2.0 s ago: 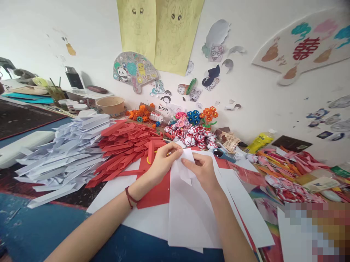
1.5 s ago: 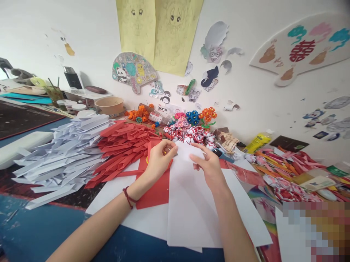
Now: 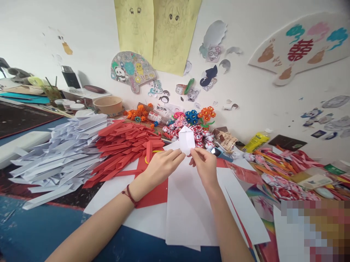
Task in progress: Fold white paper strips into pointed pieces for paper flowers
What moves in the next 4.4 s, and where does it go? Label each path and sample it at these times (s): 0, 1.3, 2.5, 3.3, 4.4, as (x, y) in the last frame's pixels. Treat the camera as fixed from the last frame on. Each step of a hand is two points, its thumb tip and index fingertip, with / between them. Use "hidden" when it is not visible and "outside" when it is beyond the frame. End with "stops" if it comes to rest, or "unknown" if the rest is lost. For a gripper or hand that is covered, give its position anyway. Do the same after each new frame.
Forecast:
white paper strip: (186, 140) (187, 143) (191, 146) stops
left hand: (179, 159)/(183, 160) (181, 149)/(179, 155) (183, 152)/(179, 159) (180, 151)/(179, 157) (183, 154)/(182, 162)
right hand: (191, 149)/(190, 155) (183, 156)/(181, 158) (184, 154)/(184, 156) (184, 155)/(184, 158) (187, 152)/(187, 157)

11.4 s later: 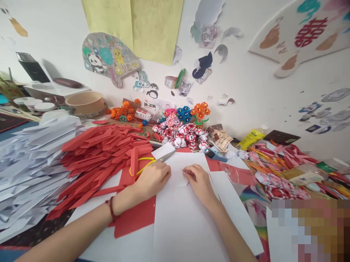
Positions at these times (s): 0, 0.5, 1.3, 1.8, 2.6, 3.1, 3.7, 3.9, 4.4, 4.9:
white paper strip: (179, 177) (178, 178) (177, 181) (179, 181) (177, 183) (178, 182) (177, 182) (177, 180) (179, 184) (177, 182)
left hand: (169, 172)/(167, 176) (171, 172)/(172, 173) (170, 172)/(176, 176) (174, 178)/(173, 179) (173, 181)/(171, 182) (173, 183)/(174, 181) (167, 178)/(174, 176) (166, 180)/(174, 174) (170, 181)/(166, 185) (169, 180)/(166, 183)
right hand: (186, 173)/(184, 172) (188, 175)/(184, 175) (188, 175)/(182, 177) (187, 178)/(182, 181) (186, 181)/(183, 186) (188, 184)/(182, 184) (191, 183)/(183, 179) (191, 185)/(184, 178) (190, 189)/(186, 180) (187, 187)/(184, 187)

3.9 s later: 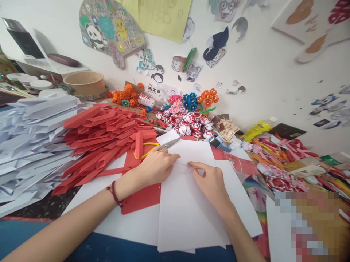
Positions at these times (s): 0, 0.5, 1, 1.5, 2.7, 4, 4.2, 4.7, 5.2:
left hand: (172, 165)/(179, 159) (176, 165)/(172, 169) (175, 164)/(171, 167) (175, 162)/(173, 165) (174, 162)/(173, 165) (174, 166)/(183, 172) (169, 165)/(178, 171) (167, 164)/(170, 172) (173, 164)/(176, 167)
right hand: (197, 170)/(189, 163) (195, 174)/(191, 165) (192, 171)/(189, 172) (190, 168)/(191, 172) (189, 168)/(191, 172) (191, 168)/(194, 165) (192, 168)/(194, 165) (193, 169)/(194, 165) (194, 170)/(193, 159)

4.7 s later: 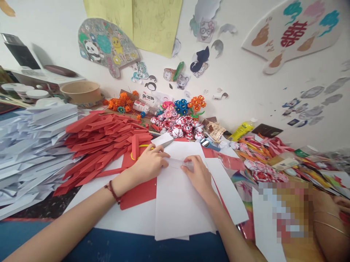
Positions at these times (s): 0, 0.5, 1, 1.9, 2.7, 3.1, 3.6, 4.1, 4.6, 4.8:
white paper strip: (176, 163) (177, 164) (178, 165) (178, 164) (176, 169) (180, 169) (181, 168) (181, 169) (161, 155) (79, 108)
left hand: (162, 163)/(165, 170) (167, 162)/(170, 165) (174, 161)/(174, 161) (173, 161)/(172, 162) (170, 165)/(166, 167) (176, 168)/(172, 170) (173, 166)/(170, 168) (168, 169)/(170, 167) (139, 160)/(140, 164) (58, 117)/(64, 122)
right hand: (186, 166)/(186, 163) (186, 167)/(185, 157) (184, 165)/(182, 169) (184, 165)/(182, 164) (185, 174)/(180, 172) (185, 168)/(183, 172) (194, 169)/(191, 173) (188, 168)/(188, 173) (190, 165)/(183, 164) (188, 164)/(181, 165)

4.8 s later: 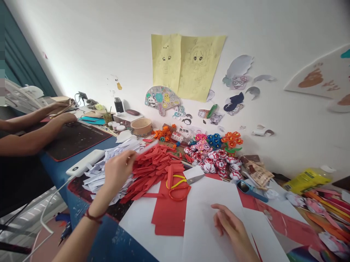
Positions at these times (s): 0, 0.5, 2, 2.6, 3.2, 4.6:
white paper strip: (145, 149) (125, 142) hidden hidden hidden hidden
white paper strip: (194, 173) (194, 173) (194, 173) (199, 171) (202, 175) (211, 178)
left hand: (137, 156)/(137, 157) (121, 144)/(116, 147) (183, 183)/(183, 185) (195, 173)/(197, 164) (198, 175)/(198, 174) (205, 186)/(208, 177)
right hand: (219, 211)/(211, 208) (215, 214)/(208, 216) (216, 214)/(209, 216) (211, 217)/(206, 221) (202, 187)/(197, 185) (207, 184)/(204, 186)

